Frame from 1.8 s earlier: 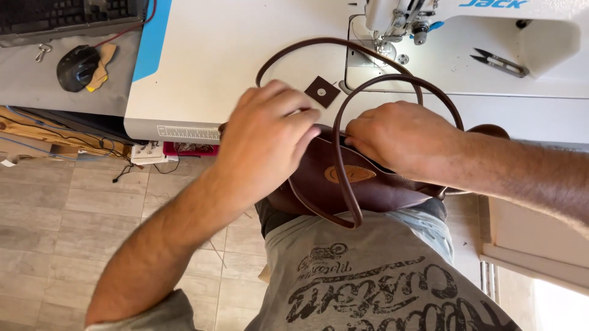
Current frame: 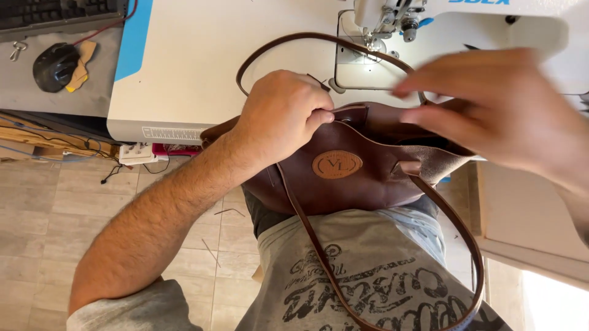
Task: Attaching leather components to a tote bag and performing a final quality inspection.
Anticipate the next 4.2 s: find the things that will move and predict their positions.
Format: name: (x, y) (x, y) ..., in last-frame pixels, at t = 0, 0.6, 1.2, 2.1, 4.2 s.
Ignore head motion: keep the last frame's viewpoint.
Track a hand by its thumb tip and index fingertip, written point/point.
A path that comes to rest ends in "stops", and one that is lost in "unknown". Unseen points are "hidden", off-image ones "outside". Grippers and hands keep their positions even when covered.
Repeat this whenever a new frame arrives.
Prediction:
brown leather tote bag: (339, 165) (335, 167) (335, 169) (338, 169) (216, 81)
square leather tab with raised snap: (351, 114) (342, 116) (338, 116) (340, 115) (258, 60)
left hand: (333, 116)/(328, 118) (328, 113)/(324, 116) (324, 121)/(315, 99) (321, 130)/(308, 139) unknown
right hand: (412, 120)/(399, 101) (353, 117)/(346, 118) (349, 114)/(346, 114) (349, 110)/(349, 110) (265, 64)/(263, 74)

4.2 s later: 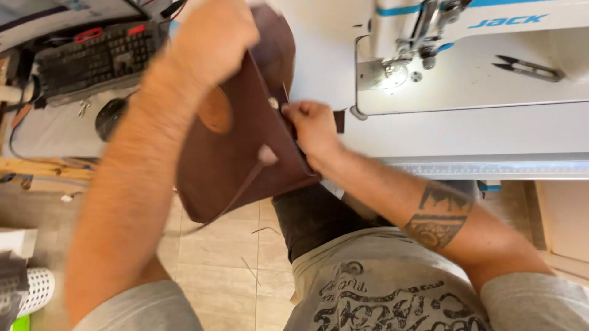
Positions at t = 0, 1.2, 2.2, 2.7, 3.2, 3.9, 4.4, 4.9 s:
square leather tab with raised snap: (278, 104) (296, 110) (304, 113) (302, 103) (304, 105) hidden hidden hidden
right hand: (285, 107)/(283, 116) (304, 112)/(309, 127) (338, 143)/(327, 130) (315, 136)/(304, 121) (317, 139)/(306, 122) (319, 140)/(310, 123) stops

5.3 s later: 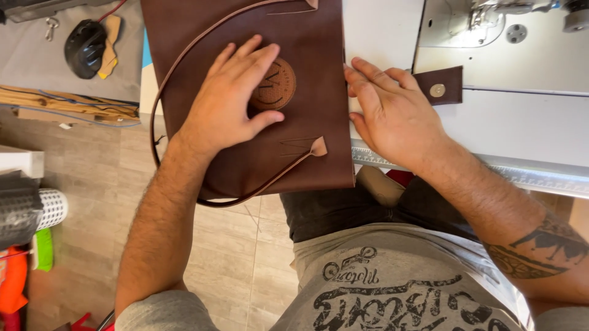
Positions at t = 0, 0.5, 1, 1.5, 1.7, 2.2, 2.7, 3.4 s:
brown leather tote bag: (250, 92) (246, 95) (246, 88) (242, 89) (240, 87) (239, 90) (239, 87) (241, 80)
left hand: (282, 116)/(280, 49) (334, 70)/(347, 60) (323, 65)/(352, 42) (333, 47)/(319, 48) (338, 79)/(321, 57) (337, 81)/(325, 57) (337, 61)/(342, 27) (338, 58)/(335, 51)
right hand: (355, 114)/(350, 72) (357, 114)/(351, 82) (357, 111)/(354, 93) (356, 113)/(350, 89) (356, 111)/(351, 92) (355, 111)/(351, 93) (356, 110)/(348, 91) (356, 108)/(349, 88)

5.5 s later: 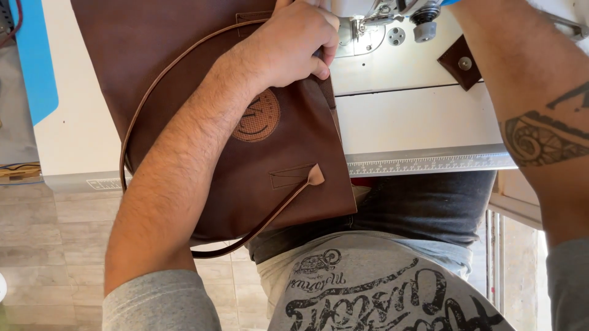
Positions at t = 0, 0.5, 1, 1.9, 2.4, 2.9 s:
brown leather tote bag: (221, 115) (221, 109) (218, 109) (236, 107) (235, 111) (234, 104)
square leather tab with raised snap: (326, 89) (329, 86) (328, 83) (342, 70) stops
left hand: (324, 80)/(321, 69) (326, 73)/(321, 63) (326, 71)/(324, 61) (337, 62)/(343, 41) (313, 48)/(338, 42) (290, 146)/(291, 84)

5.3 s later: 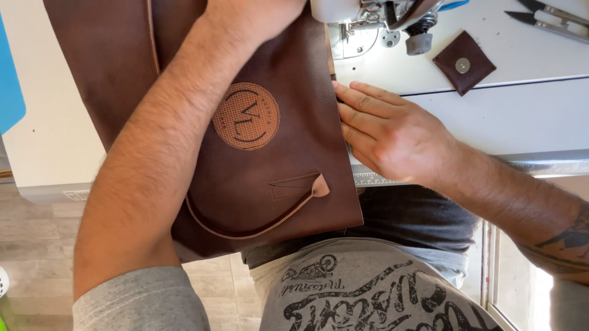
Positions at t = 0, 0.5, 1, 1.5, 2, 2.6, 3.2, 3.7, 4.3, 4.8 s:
brown leather tote bag: (212, 120) (227, 102) (224, 102) (216, 109) (204, 113) (204, 114) (209, 100) (209, 87) stops
square leather tab with raised snap: hidden hidden hidden (327, 93) (321, 92) (317, 91) (319, 74) (321, 61) stops
right hand: (342, 136)/(343, 127) (351, 132)/(358, 126) (353, 124)/(356, 122) (345, 128)/(332, 109) (352, 125)/(336, 115) (335, 114)/(321, 117) (326, 98)/(325, 97) (329, 85)/(327, 82) stops

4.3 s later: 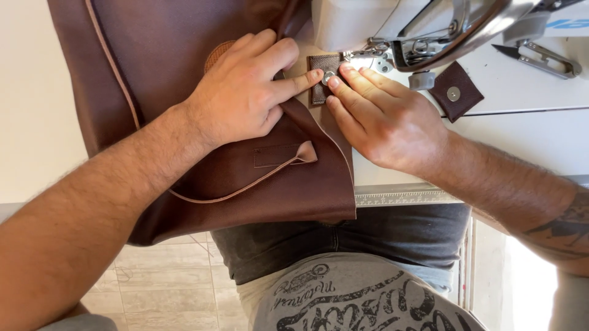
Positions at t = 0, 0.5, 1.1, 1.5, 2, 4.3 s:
brown leather tote bag: (210, 99) (211, 100) (214, 99) (218, 92) (222, 97) (219, 85)
square leather tab with raised snap: (326, 78) (325, 78) (332, 81) (333, 80) (335, 82) (341, 75)
left hand: (282, 95)/(319, 72) (285, 91)/(321, 72) (286, 90)/(322, 72) (286, 134)/(322, 100) (311, 154)/(337, 114) (313, 141)/(335, 101)
right hand: (339, 106)/(334, 100) (339, 110)/(334, 101) (378, 134)/(356, 115) stops

